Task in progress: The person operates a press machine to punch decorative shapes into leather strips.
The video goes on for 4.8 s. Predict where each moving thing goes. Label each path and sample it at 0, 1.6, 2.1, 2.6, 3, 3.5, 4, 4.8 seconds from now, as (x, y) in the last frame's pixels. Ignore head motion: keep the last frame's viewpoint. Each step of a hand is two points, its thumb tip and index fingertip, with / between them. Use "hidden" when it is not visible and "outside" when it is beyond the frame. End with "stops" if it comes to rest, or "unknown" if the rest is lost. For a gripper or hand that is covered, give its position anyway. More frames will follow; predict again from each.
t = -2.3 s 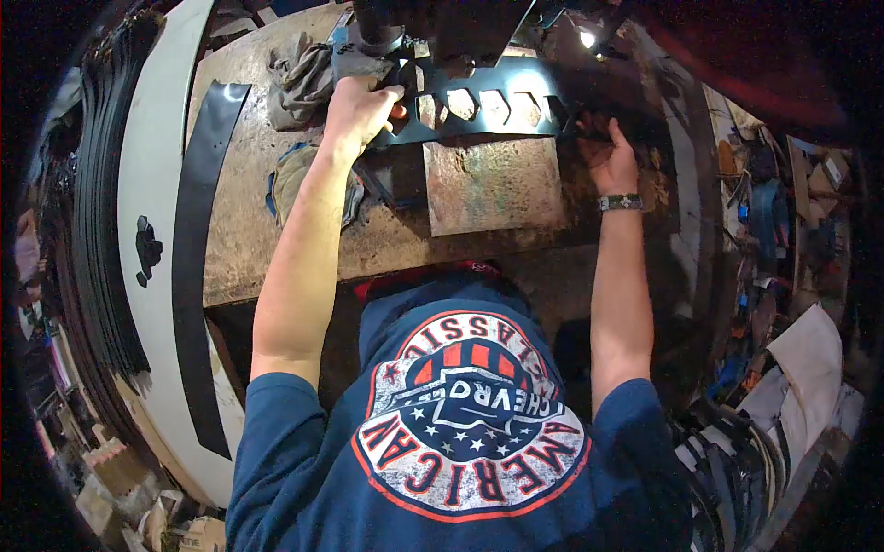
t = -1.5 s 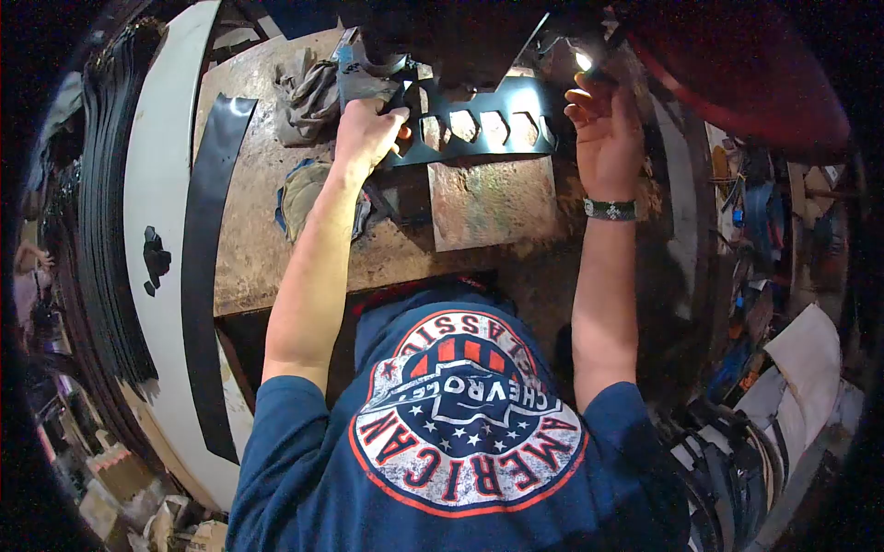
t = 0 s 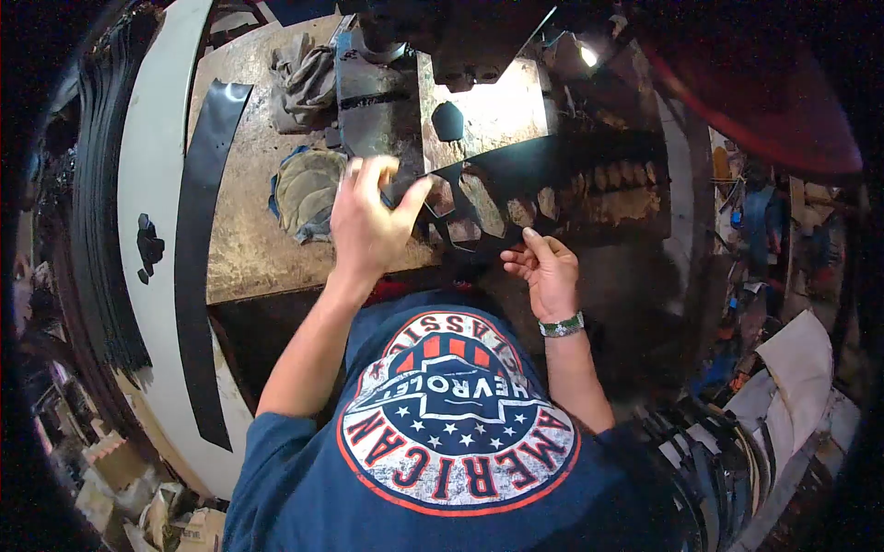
black leather strip with punched holes: (532, 182) (449, 225) (514, 204) (548, 167) (520, 131) (511, 114) (502, 99) (504, 102)
left hand: (423, 189)/(399, 173) (367, 301)/(387, 308) (441, 234)/(469, 234) (406, 183)/(402, 186) (384, 134)/(384, 138) (381, 91)/(377, 94) (375, 92)/(365, 100) (375, 99)/(363, 105)
right hand: (532, 230)/(530, 249) (534, 233)/(529, 225) (517, 262)/(505, 241) (607, 187)/(580, 184) (605, 153)/(596, 151) (590, 125)/(581, 122) (594, 103)/(588, 103) (591, 108)/(588, 111)

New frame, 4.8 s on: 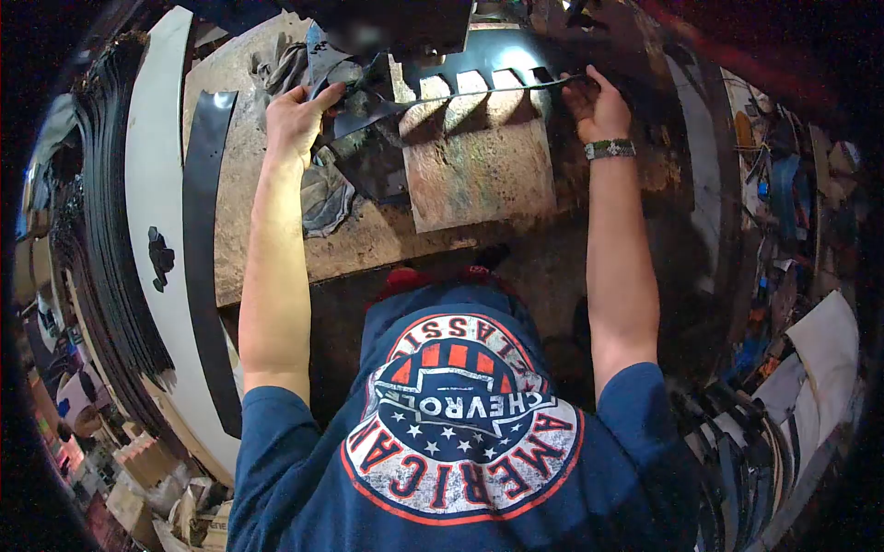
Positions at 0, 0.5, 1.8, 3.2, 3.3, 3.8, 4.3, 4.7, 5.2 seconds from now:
black leather strip with punched holes: (486, 72) (487, 75) (487, 80) (490, 75) (489, 90) (512, 179) (508, 177) (493, 187) (486, 183)
small black leather cutout: hidden hidden hidden hidden hidden hidden (383, 47) (263, 118) (141, 262)
left hand: (343, 88)/(334, 96) (344, 91)/(336, 99) (346, 92)/(337, 102) (347, 95)/(338, 102) (347, 109)/(339, 113) (375, 229)/(354, 235) (442, 95)/(410, 34) (274, 128)/(256, 114) (151, 249)/(139, 256)
right hand: (590, 70)/(587, 73) (597, 75)/(583, 76) (583, 96)/(576, 95) (569, 103)/(539, 123) (543, 150)/(516, 167) (530, 209)/(506, 220) (530, 215)/(510, 221) (532, 219)/(516, 222) (539, 214)/(517, 209)

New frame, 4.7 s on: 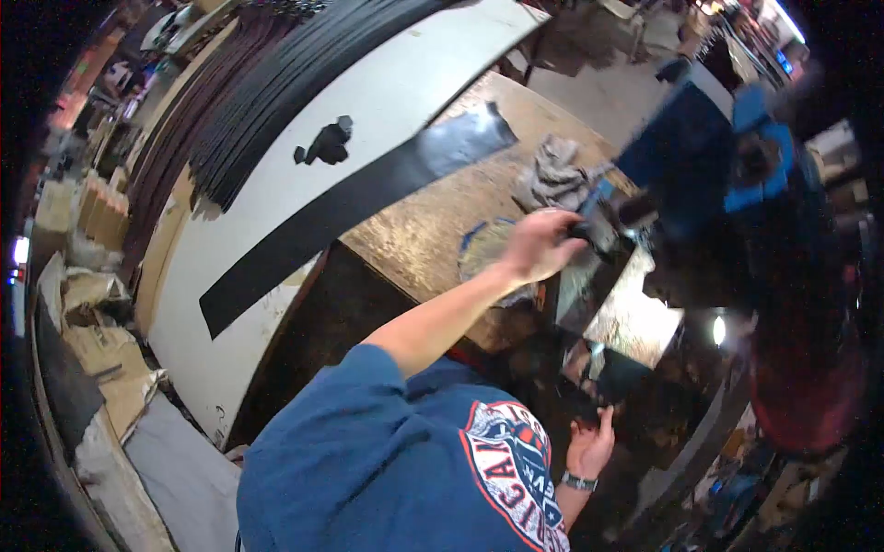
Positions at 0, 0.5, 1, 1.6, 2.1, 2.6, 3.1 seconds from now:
black leather strip with punched holes: (608, 379) (614, 378) (626, 414) (645, 418) (640, 345) (651, 323) (658, 314)
small black leather cutout: (580, 230) (333, 132) hidden hidden hidden hidden hidden
left hand: (580, 244)/(578, 222) (353, 139)/(336, 127) (621, 410)/(638, 367) (612, 406)/(607, 396) (611, 277)/(600, 271) (632, 257)/(623, 249) (635, 252)/(621, 241)
right hand: (612, 412)/(600, 407) (627, 415)/(620, 404) (623, 436)/(620, 422) (634, 442)/(629, 422) (678, 386)/(670, 376) (689, 355)/(690, 355) (701, 338)/(699, 336)

